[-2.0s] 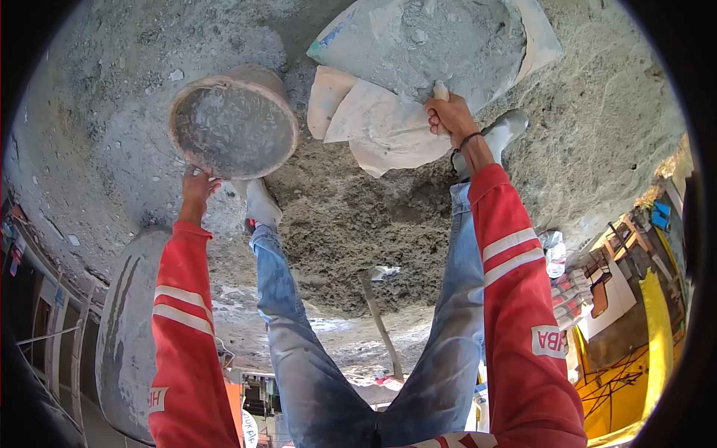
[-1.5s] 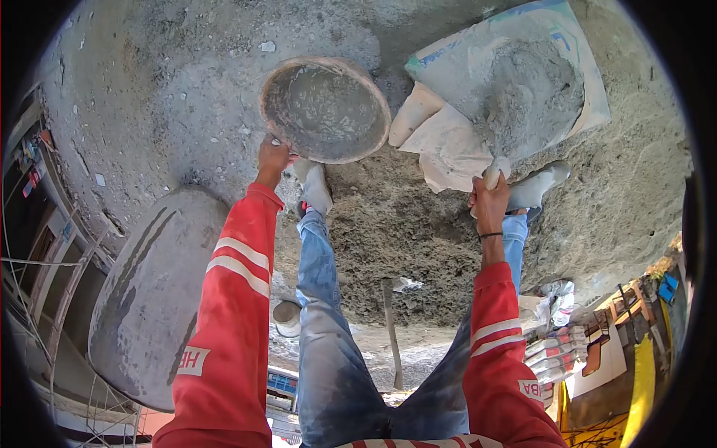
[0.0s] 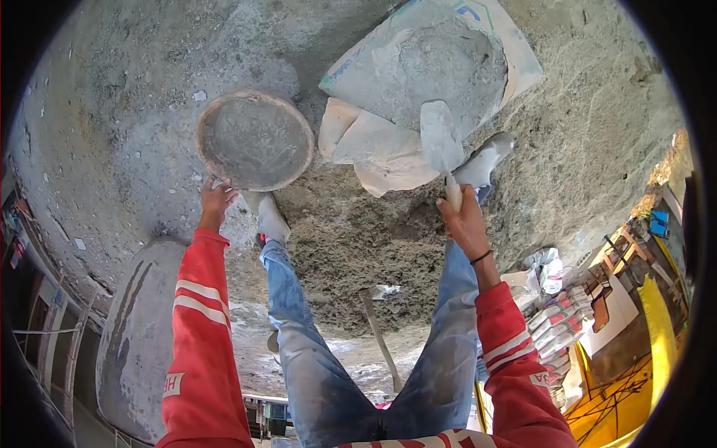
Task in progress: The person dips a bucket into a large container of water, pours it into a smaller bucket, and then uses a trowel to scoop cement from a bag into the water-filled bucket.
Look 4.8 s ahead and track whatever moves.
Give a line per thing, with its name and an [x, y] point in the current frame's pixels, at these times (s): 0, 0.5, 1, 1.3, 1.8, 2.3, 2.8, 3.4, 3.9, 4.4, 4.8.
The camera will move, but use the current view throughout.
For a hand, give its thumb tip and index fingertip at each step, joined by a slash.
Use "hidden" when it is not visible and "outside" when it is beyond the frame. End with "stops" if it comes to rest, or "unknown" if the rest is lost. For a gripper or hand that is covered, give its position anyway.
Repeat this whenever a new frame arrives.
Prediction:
steel trowel with wooden handle: [444, 152] [415, 129] [423, 103] [499, 96] [490, 98] [427, 105] [429, 112] [270, 179] [221, 175] [469, 145] [453, 135]
right hand: [445, 198]/[452, 190] [435, 146]/[426, 154] [448, 119]/[428, 125] [509, 141]/[518, 137] [493, 126]/[500, 117] [424, 131]/[426, 129] [423, 141]/[425, 138] [292, 226]/[292, 218] [245, 188]/[238, 194] [464, 185]/[474, 175] [448, 171]/[454, 162]

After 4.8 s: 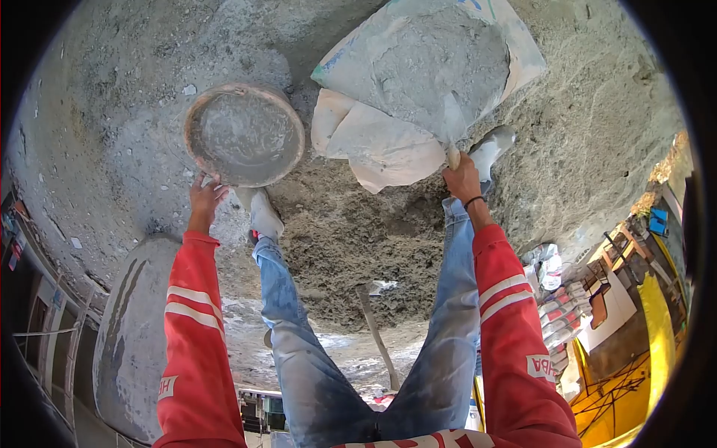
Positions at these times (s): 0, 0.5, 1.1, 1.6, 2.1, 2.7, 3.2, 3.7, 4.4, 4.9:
steel trowel with wooden handle: [453, 128] [430, 103] [421, 110] [247, 174] [205, 178] [362, 152] [470, 98] [424, 107] [415, 108] [262, 169]
right hand: [447, 165]/[453, 156] [416, 126]/[418, 127] [411, 147]/[416, 142] [271, 225]/[274, 214] [231, 189]/[222, 196] [381, 214]/[387, 195] [473, 128]/[481, 121] [426, 135]/[430, 132] [404, 148]/[410, 144] [282, 222]/[286, 214]

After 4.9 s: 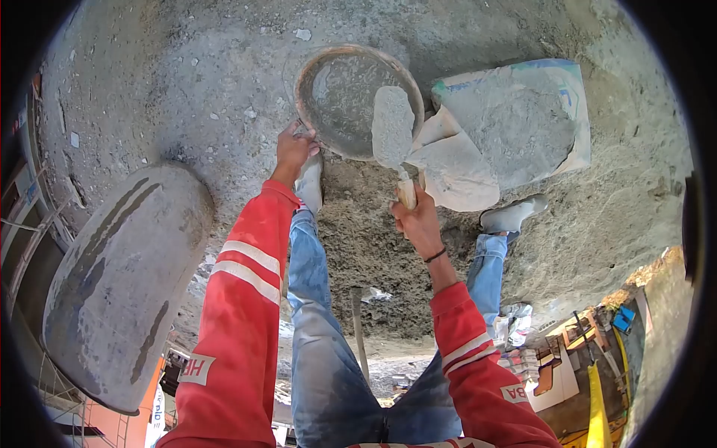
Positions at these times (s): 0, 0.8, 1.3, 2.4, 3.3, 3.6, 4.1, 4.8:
steel trowel with wooden handle: [395, 148] [498, 176] [510, 178] [502, 146] [348, 113] [361, 137] [564, 159] [499, 161]
right hand: [395, 203]/[398, 197] [489, 222]/[496, 216] [497, 208]/[503, 206] [488, 153]/[488, 156] [358, 145]/[346, 145] [394, 169]/[379, 173] [551, 189]/[562, 188] [490, 185]/[494, 183]

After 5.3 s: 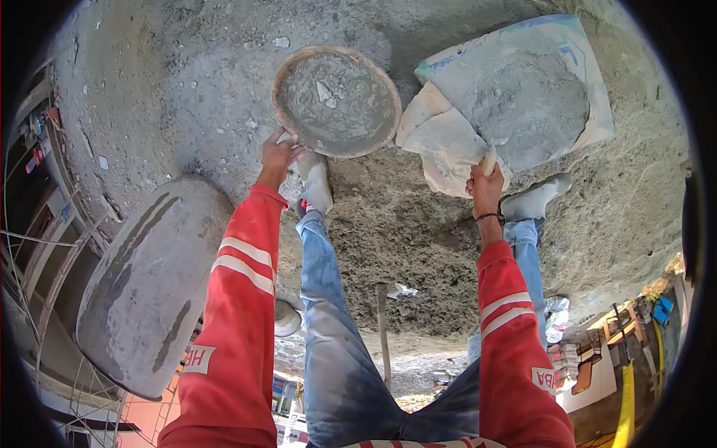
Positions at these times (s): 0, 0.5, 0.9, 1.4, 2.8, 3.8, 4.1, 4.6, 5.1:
steel trowel with wooden handle: [493, 139] [368, 132] [287, 126] [333, 142] [545, 133] [502, 122] [450, 135] [330, 122] [550, 146]
right hand: [475, 165]/[479, 164] [376, 194]/[380, 188] [310, 149]/[300, 154] [350, 167]/[338, 168] [539, 175]/[552, 160] [492, 167]/[502, 166] [447, 199]/[461, 188] [364, 148]/[357, 152] [549, 196]/[566, 181]

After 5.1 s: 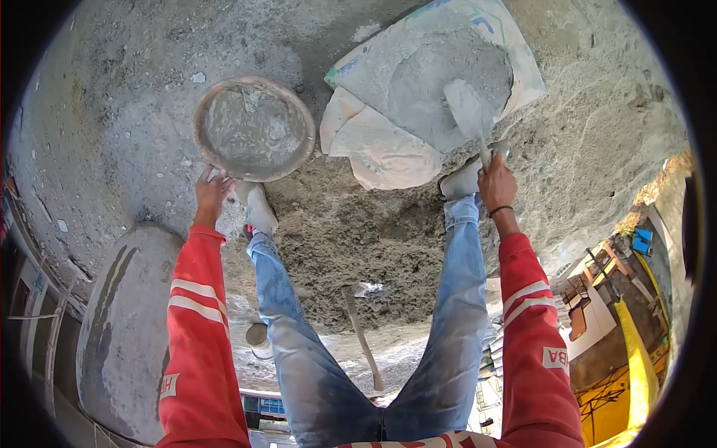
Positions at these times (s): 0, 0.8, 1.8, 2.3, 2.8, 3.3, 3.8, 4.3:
steel trowel with wooden handle: [473, 121] [428, 142] [240, 164] [220, 176] [477, 98] [425, 122] [416, 128] [361, 146]
right hand: [481, 169]/[496, 151] [430, 178]/[440, 169] [263, 215]/[266, 210] [252, 206]/[244, 212] [469, 139]/[481, 134] [427, 160]/[437, 148] [408, 164]/[416, 163] [366, 204]/[378, 197]

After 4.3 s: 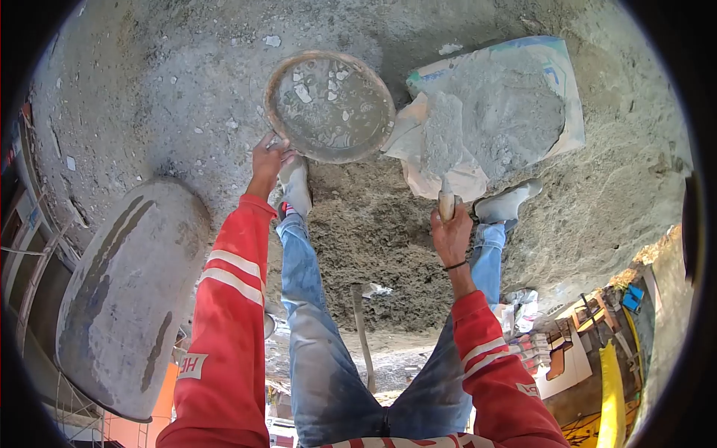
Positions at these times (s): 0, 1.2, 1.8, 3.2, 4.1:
steel trowel with wooden handle: [443, 155] [537, 152] [483, 161] [308, 132] [384, 181]
right hand: [436, 208]/[447, 205] [531, 192]/[539, 187] [481, 194]/[491, 184] [324, 174]/[319, 175] [406, 215]/[399, 219]

